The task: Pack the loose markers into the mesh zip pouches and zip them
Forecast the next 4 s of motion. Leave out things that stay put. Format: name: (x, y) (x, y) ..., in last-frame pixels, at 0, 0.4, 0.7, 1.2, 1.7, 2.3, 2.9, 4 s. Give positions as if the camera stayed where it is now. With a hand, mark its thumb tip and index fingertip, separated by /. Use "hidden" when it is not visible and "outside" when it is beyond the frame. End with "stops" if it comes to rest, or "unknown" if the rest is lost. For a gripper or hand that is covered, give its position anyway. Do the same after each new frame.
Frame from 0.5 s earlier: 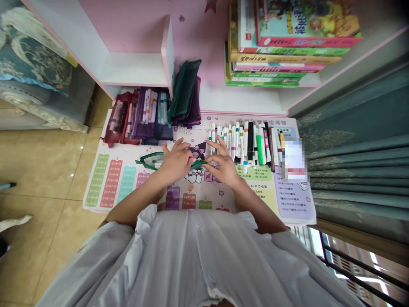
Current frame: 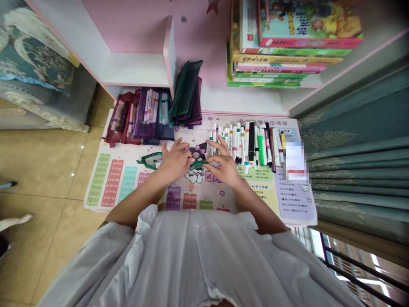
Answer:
left hand: (191, 158)/(190, 163) (190, 158)/(188, 164) (189, 158)/(187, 164) (186, 158)/(185, 163) (184, 158)/(183, 163) (179, 159)/(179, 164) (175, 159)/(176, 164) (169, 159)/(170, 163)

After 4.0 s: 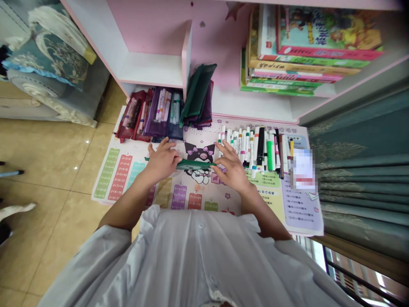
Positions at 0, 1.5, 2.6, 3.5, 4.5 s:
left hand: (178, 158)/(178, 162) (164, 156)/(165, 159) (156, 155)/(156, 159) (150, 153)/(151, 157) (164, 158)/(161, 150)

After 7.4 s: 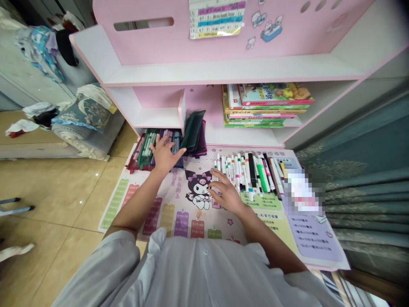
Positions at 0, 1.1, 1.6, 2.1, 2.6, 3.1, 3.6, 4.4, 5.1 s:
green mesh zip pouch: (192, 130) (186, 155) (197, 191) (206, 194) (204, 201) (206, 200) stops
left hand: (180, 149)/(175, 147) (163, 168)/(163, 171) (175, 193)/(176, 195) (177, 189)/(180, 185) (182, 198)/(178, 193) (183, 199)/(179, 196) (182, 199)/(182, 197) stops
right hand: (209, 189)/(208, 189) (213, 183)/(211, 177) (191, 184)/(194, 183) (193, 191)/(198, 195) (188, 199)/(191, 199) (182, 192)/(181, 195) (185, 195)/(185, 199) stops

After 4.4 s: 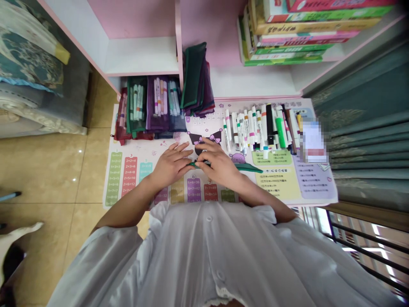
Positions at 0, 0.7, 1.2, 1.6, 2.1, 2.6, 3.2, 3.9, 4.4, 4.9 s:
right hand: (198, 161)/(198, 167) (198, 163)/(199, 168) (199, 164)/(200, 170) (201, 163)/(203, 169) (203, 163)/(205, 168) (206, 163)/(210, 169) (211, 162)/(214, 168) (214, 161)/(217, 168) (218, 161)/(222, 168) (222, 160)/(225, 167)

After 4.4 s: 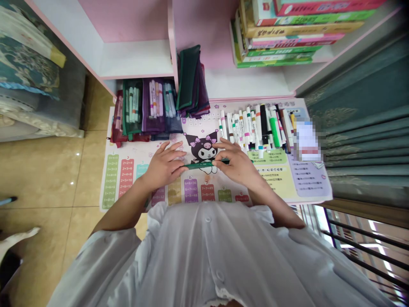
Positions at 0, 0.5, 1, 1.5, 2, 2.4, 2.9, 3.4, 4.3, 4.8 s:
right hand: (214, 161)/(217, 168) (217, 161)/(221, 167) (220, 160)/(224, 167) (223, 160)/(226, 166) (227, 159)/(230, 164) (231, 158)/(235, 164) (234, 157)/(238, 163) (236, 155)/(242, 162) (245, 155)/(247, 159) (251, 153)/(252, 157)

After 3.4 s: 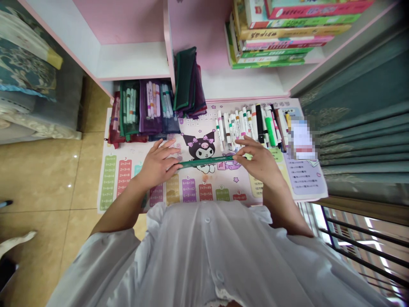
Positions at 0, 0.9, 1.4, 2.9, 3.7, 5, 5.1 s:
green mesh zip pouch: (212, 159) (212, 159) (212, 158) (199, 157) stops
white marker with green band: (218, 135) (218, 135) (218, 135) (218, 135) (218, 131) (195, 156) (195, 156)
left hand: (182, 165)/(177, 166) (181, 165)/(176, 166) (181, 164)/(176, 165) (196, 164)/(190, 168) (190, 149)/(188, 156) stops
right hand: (233, 155)/(238, 161) (242, 154)/(244, 159) (247, 153)/(249, 156) (205, 156)/(209, 163) (218, 136)/(219, 141) (195, 160)/(197, 160) (194, 161)/(196, 160)

